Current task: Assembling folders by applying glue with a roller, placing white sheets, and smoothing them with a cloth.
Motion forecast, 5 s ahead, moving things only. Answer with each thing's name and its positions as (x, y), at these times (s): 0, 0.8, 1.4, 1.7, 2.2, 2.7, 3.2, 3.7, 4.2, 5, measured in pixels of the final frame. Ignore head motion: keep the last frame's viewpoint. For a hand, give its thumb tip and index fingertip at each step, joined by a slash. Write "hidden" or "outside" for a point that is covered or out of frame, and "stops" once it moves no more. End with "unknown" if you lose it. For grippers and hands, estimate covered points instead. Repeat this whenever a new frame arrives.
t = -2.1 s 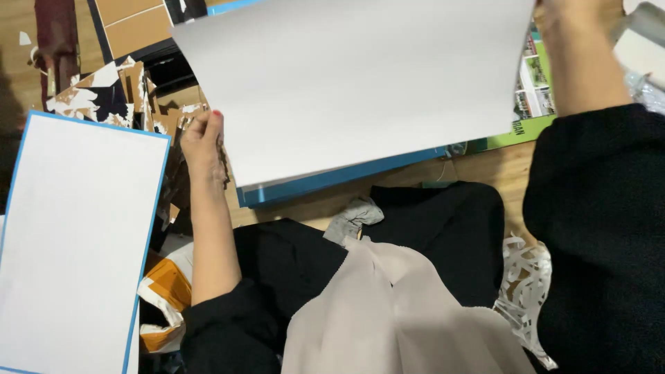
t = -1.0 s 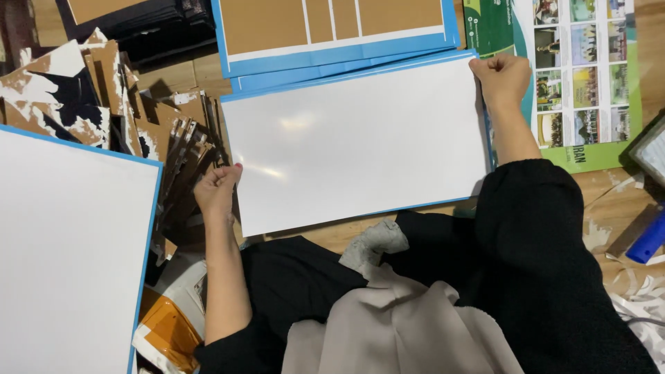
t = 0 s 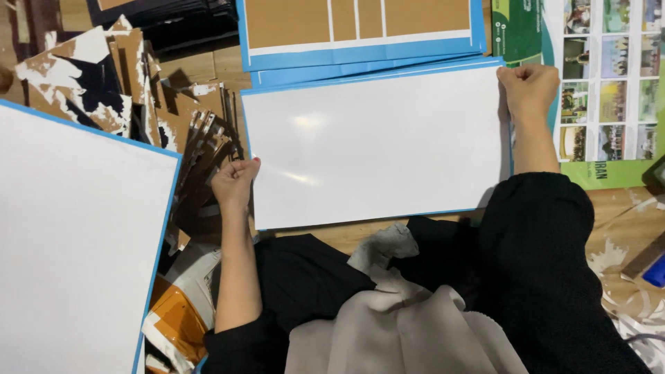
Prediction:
glossy white sheet: (374, 148) (382, 147) (375, 148) (376, 148) (383, 148) (383, 148) (378, 138) (375, 141) (385, 137) (383, 147)
left hand: (256, 160)/(253, 166) (259, 161)/(254, 165) (259, 161)/(255, 167) (259, 164)/(253, 167) (260, 163)/(253, 169) (260, 164)/(253, 168) (258, 163)/(253, 167) (255, 160)/(250, 162) (262, 160)/(256, 167) (264, 161)/(239, 148)
right hand: (502, 71)/(515, 88) (508, 71)/(516, 86) (502, 72)/(517, 88) (501, 73)/(519, 89) (504, 72)/(517, 87) (503, 71)/(516, 86) (526, 53)/(539, 76) (536, 59)/(546, 83) unknown

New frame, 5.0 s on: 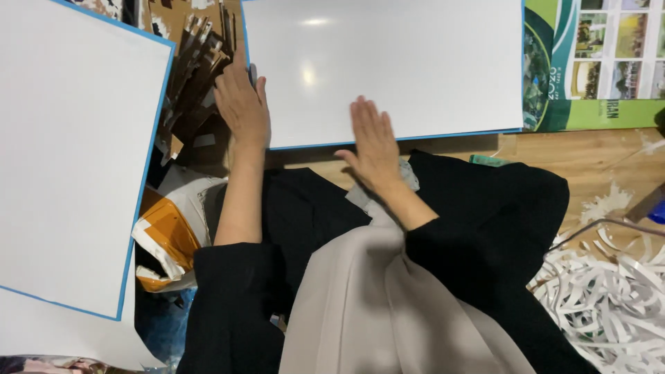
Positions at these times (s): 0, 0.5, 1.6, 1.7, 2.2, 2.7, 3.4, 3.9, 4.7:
gray cloth: (387, 185) (387, 185) (410, 169) (439, 151) (311, 146) (495, 125) (469, 92) (308, 118) (314, 10)
left hand: (262, 75)/(236, 49) (376, 115)/(359, 73) (319, 107)/(294, 75) (306, 99)/(290, 69) (292, 90)/(282, 63) (304, 93)/(290, 64) (262, 265)/(289, 212) (268, 141)/(234, 111) (266, 137)/(222, 106)
right hand: (334, 154)/(355, 104) (445, 138)/(488, 105) (412, 173)/(410, 152) (444, 150)/(441, 136) (310, 172)/(314, 144) (493, 144)/(511, 121) (475, 106)/(480, 83) (284, 147)/(269, 121) (294, 33)/outside

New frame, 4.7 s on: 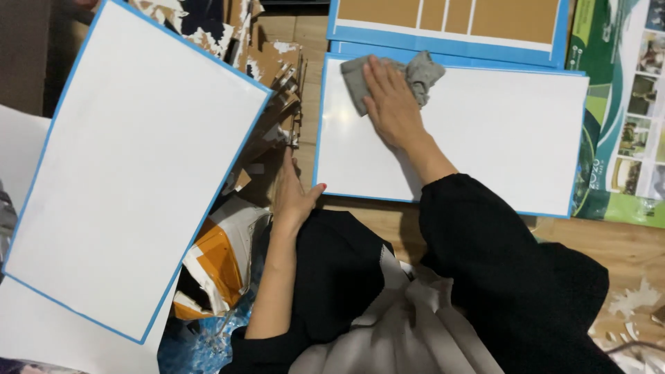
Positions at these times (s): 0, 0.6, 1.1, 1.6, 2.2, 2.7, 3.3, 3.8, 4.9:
gray cloth: (393, 80) (532, 95) (354, 73) (570, 108) (552, 204) (517, 212) (615, 208) (573, 92) (438, 109)
left hand: (323, 185)/(287, 148) (400, 133)/(375, 99) (389, 141)/(344, 102) (413, 136)/(375, 103) (406, 142)/(374, 109) (398, 155)/(378, 119) (401, 152)/(382, 116) (404, 150)/(383, 113) (395, 150)/(378, 113)
right hand: (369, 96)/(370, 65) (496, 96)/(519, 70) (326, 103)/(322, 72) (532, 113)/(558, 82) (532, 217)/(560, 191) (461, 212)/(484, 184) (603, 207)/(614, 197) (582, 98)/(582, 96) (434, 109)/(428, 102)

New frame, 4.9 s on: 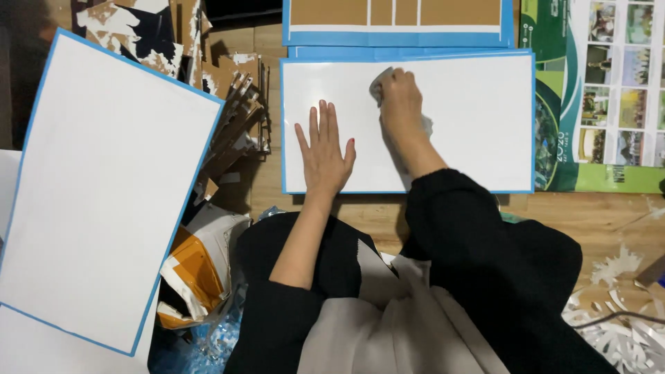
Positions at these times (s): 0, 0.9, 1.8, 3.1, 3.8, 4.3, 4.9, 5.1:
gray cloth: (393, 96) (407, 105) (412, 130) (437, 135) (470, 185) (484, 147) (348, 84) (285, 136)
left hand: (352, 138)/(331, 105) (352, 140)/(329, 107) (353, 138)/(331, 104) (353, 137)/(331, 102) (354, 137)/(331, 104) (344, 137)/(331, 106) (354, 158)/(309, 100) (368, 174)/(324, 110)
right hand: (389, 96)/(382, 90) (409, 106)/(403, 101) (408, 130)/(405, 127) (438, 124)/(437, 120) (443, 173)/(440, 166) (503, 131)/(501, 118) (346, 97)/(348, 65) (306, 144)/(292, 113)

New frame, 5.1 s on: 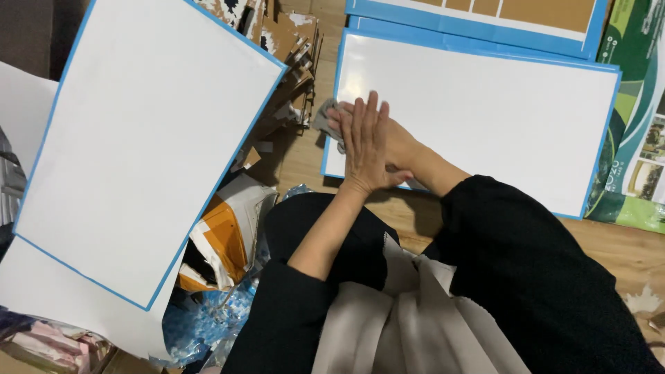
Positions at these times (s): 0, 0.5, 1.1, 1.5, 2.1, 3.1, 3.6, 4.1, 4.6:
gray cloth: (332, 118) (334, 131) (388, 52) (587, 131) (434, 171) (526, 232) (399, 241) (400, 231) (400, 231)
blue folder cover with cardboard panels: (476, 16) (476, 16) (476, 16) (476, 16) (476, 16) (476, 16) (476, 16) (476, 16) outside
left hand: (421, 177)/(388, 101) (427, 188)/(415, 127) (427, 163)/(407, 103) (420, 147)/(407, 103) (407, 155)/(393, 115) (374, 197)/(326, 136) (395, 197)/(396, 162) (367, 70)/(357, 51) outside/(337, 17)
right hand: (353, 131)/(344, 95) (345, 159)/(325, 130) (395, 66)/(400, 33) (572, 143)/(607, 120) (426, 201)/(445, 173) (529, 254)/(553, 236) (408, 252)/(425, 225) (567, 131)/(561, 126) (586, 43)/(585, 42)

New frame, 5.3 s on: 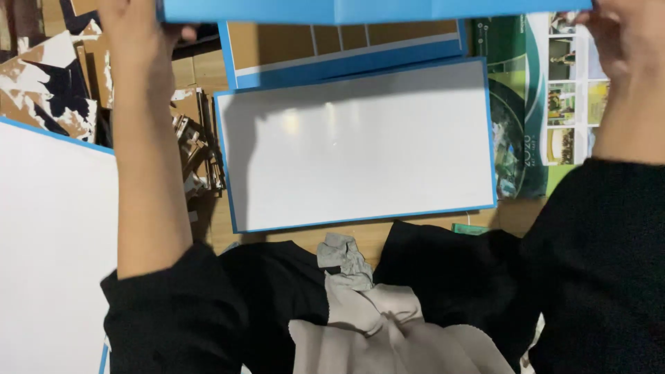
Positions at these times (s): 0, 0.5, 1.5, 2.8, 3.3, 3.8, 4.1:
blue folder cover with cardboard panels: (374, 7) (352, 152) (357, 156) stops
glue roller with blue handle: outside outside outside (622, 232) (626, 83) (635, 254) (631, 312)
right hand: outside (482, 185)/(496, 175) outside (582, 258)/(593, 221) (570, 107)/(591, 55) (611, 291)/(618, 240) (602, 347)/(612, 293)

